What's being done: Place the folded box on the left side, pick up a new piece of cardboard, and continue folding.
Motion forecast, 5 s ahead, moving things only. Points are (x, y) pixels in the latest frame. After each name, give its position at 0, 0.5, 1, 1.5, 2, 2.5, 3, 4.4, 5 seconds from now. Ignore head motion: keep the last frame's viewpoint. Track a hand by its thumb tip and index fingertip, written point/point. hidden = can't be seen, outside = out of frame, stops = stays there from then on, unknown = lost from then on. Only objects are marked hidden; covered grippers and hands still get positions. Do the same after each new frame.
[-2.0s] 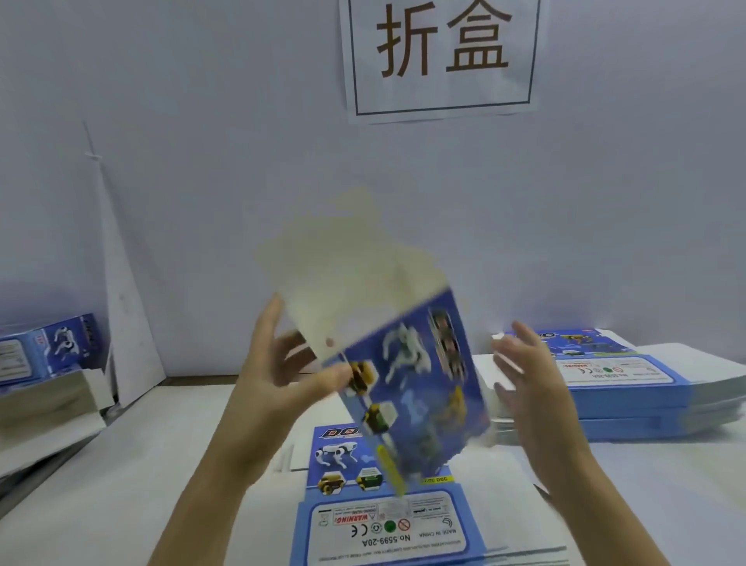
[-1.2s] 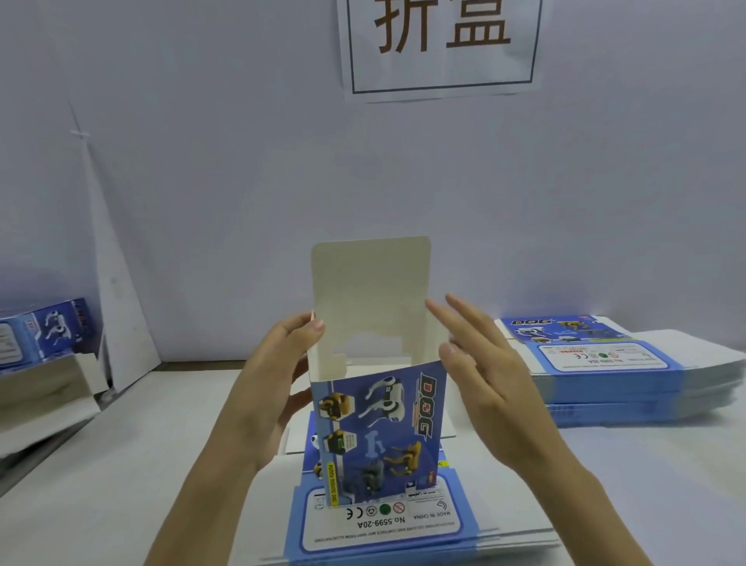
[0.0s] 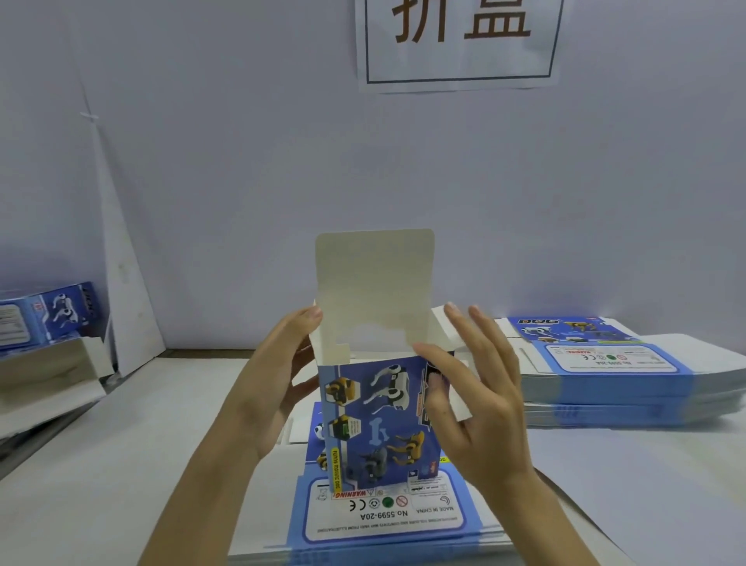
blue robot dog toy box: (379, 403) (378, 400) (397, 379) (408, 377) (399, 382) (397, 383) (402, 381) (455, 370) (463, 381)
left hand: (314, 316)/(337, 309) (324, 355)/(354, 360) (351, 345)/(338, 320) (440, 436)/(348, 313) (405, 433)/(343, 310) (406, 432)/(342, 312) (406, 436)/(344, 309) (444, 467)/(399, 309) (455, 477)/(417, 319)
right hand: (435, 365)/(416, 340) (429, 367)/(411, 343) (431, 361)/(443, 344) (455, 327)/(451, 318) (532, 334)/(516, 290) (441, 378)/(436, 374) (524, 348)/(516, 308) (549, 310)/(541, 287) (564, 295)/(559, 290)

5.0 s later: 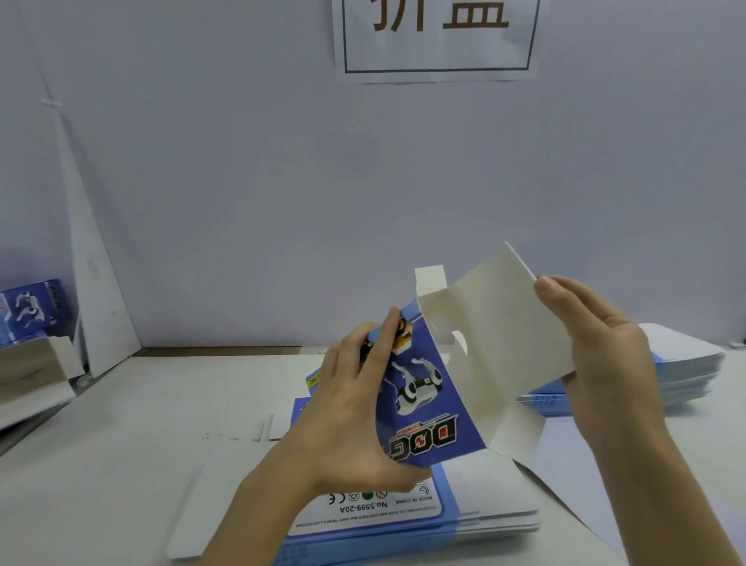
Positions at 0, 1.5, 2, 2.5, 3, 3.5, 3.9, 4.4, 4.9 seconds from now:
blue robot dog toy box: (434, 373) (400, 324) (391, 322) (384, 321) (403, 308) (206, 294) outside stops
blue robot dog toy box: (371, 506) (371, 506) (371, 506) (371, 506) (371, 506) (371, 506) (371, 506) (348, 462) (352, 450)
left hand: (431, 469)/(392, 312) (363, 336)/(367, 361) (351, 333)/(360, 365) (345, 328)/(349, 366) (356, 360)/(361, 338) (176, 316)/(201, 339) (150, 291)/(159, 280) (322, 426)/(292, 409) (298, 386)/(273, 357)
right hand: (537, 286)/(532, 281) (436, 351)/(445, 295) (437, 352)/(452, 286) (435, 350)/(449, 283) (428, 345)/(446, 288) (410, 388)/(410, 341) (386, 409)/(385, 389) (400, 469)/(411, 432) (401, 441)/(433, 425)

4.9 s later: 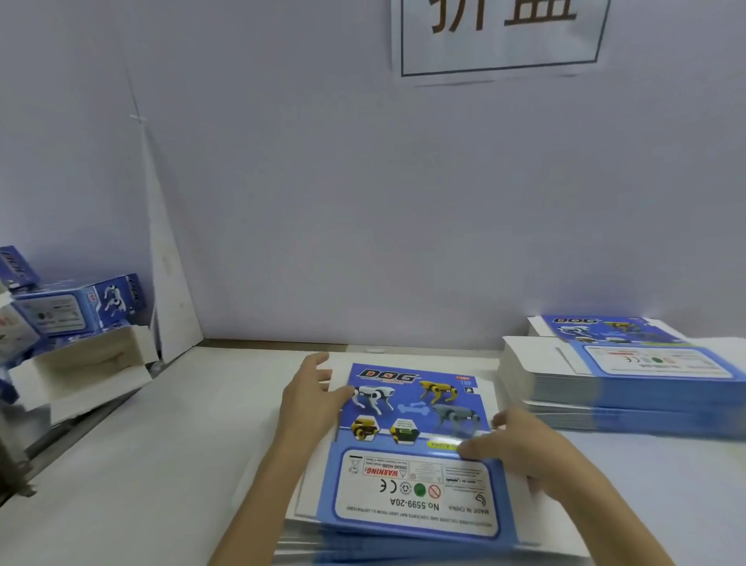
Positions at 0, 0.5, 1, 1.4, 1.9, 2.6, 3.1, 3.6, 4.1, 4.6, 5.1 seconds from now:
blue robot dog toy box: (414, 449) (430, 400) (391, 332) (433, 312) (469, 335) (475, 341) (476, 347) (455, 349) stops
left hand: (350, 383)/(326, 353) (377, 367)/(340, 304) (324, 300)/(320, 305) (338, 309)/(345, 300) (408, 336)/(405, 309) (409, 360)/(382, 311) (431, 378)/(409, 313) (422, 357)/(371, 321) (413, 351)/(390, 318) (424, 352)/(389, 316) (413, 344)/(386, 304)
right hand: (454, 445)/(487, 431) (482, 383)/(468, 371) (485, 356)/(501, 288) (496, 329)/(496, 305) (515, 316)/(536, 289) (492, 344)/(467, 320) (502, 341)/(473, 323) (503, 332)/(489, 346) (494, 332)/(503, 357) (508, 330)/(506, 364) (509, 327)/(499, 351)

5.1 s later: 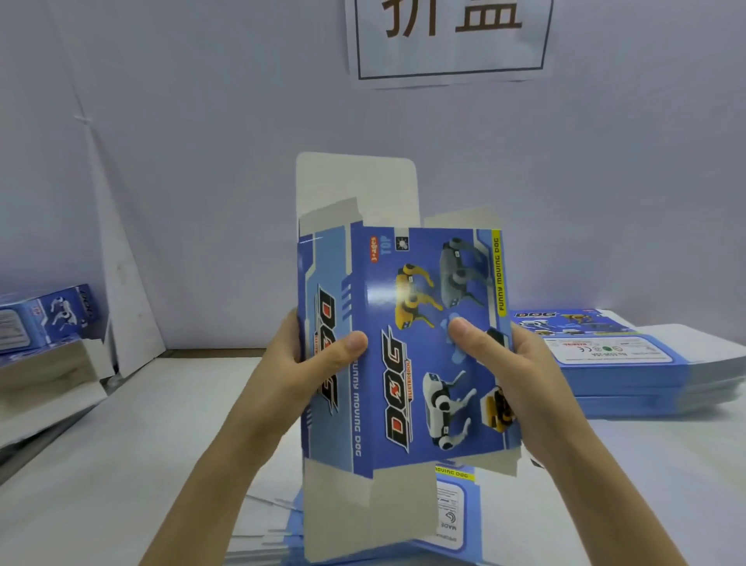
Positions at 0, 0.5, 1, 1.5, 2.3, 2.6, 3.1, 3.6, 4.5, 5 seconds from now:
blue robot dog toy box: (406, 347) (399, 314) (427, 327) (420, 344) (410, 336) (409, 348) (398, 361) (385, 368) (408, 347) (403, 324)
left hand: (367, 346)/(343, 306) (396, 407)/(343, 298) (390, 411)/(361, 323) (392, 408)/(371, 329) (381, 373)/(356, 290) (364, 325)/(365, 285) (349, 330)/(365, 311) (323, 348)/(339, 333) (349, 312)/(359, 319) (438, 422)/(340, 271)
right hand: (458, 324)/(452, 348) (477, 311)/(432, 348) (520, 308)/(450, 309) (460, 347)/(447, 347) (461, 340)/(463, 372) (464, 341)/(472, 373) (453, 349)/(469, 384) (438, 350)/(452, 387) (462, 343)/(450, 352) (441, 344)/(448, 344)

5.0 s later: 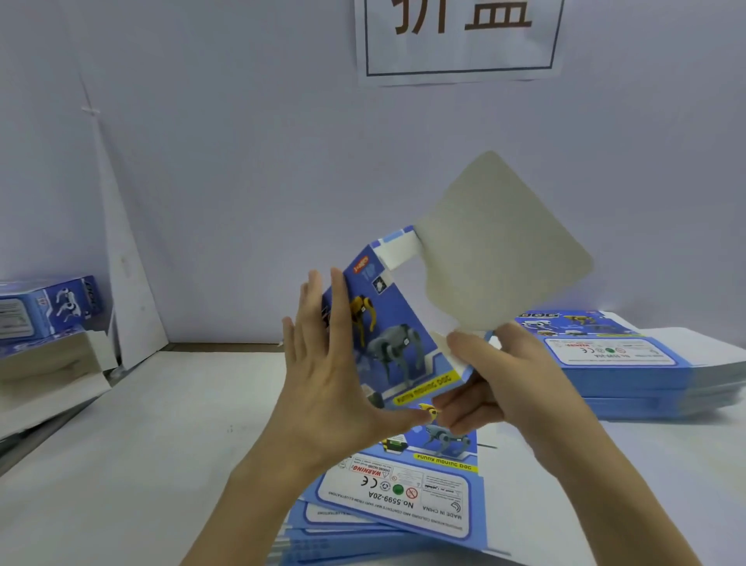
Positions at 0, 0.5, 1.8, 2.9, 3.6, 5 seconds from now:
blue robot dog toy box: (408, 321) (423, 327) (405, 339) (386, 333) (393, 340) (368, 353)
left hand: (442, 418)/(346, 267) (419, 428)/(349, 258) (408, 439)/(350, 260) (384, 426)/(344, 264) (396, 432)/(363, 271) (415, 428)/(377, 283)
right hand: (446, 341)/(452, 342) (544, 284)/(537, 278) (438, 360)/(430, 362) (549, 288)/(530, 287) (540, 303)/(532, 301) (445, 312)/(431, 256)

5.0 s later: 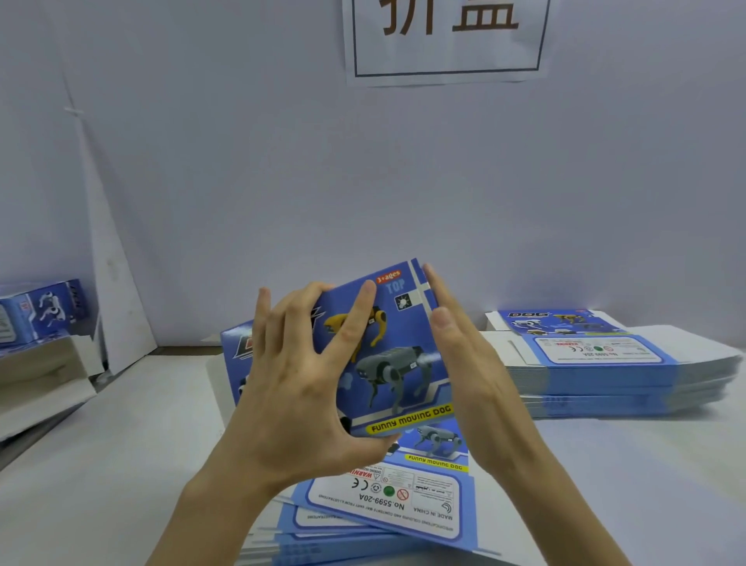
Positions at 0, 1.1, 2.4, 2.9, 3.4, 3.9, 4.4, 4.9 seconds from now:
blue robot dog toy box: (356, 356) (318, 344) (396, 410) (389, 409) (391, 410) (393, 415) (386, 407) (392, 395)
left hand: (403, 430)/(364, 285) (375, 404)/(315, 277) (331, 321)/(357, 330) (342, 336)/(361, 334) (324, 324)/(355, 320) (331, 377)/(369, 380) (328, 338)/(333, 343) (421, 421)/(322, 317)
right hand: (431, 314)/(418, 257) (365, 412)/(381, 302) (463, 307)/(444, 318) (470, 338)/(452, 299) (460, 313)/(439, 292) (430, 380)/(427, 384) (410, 357)/(425, 361) (460, 263)/(450, 250)

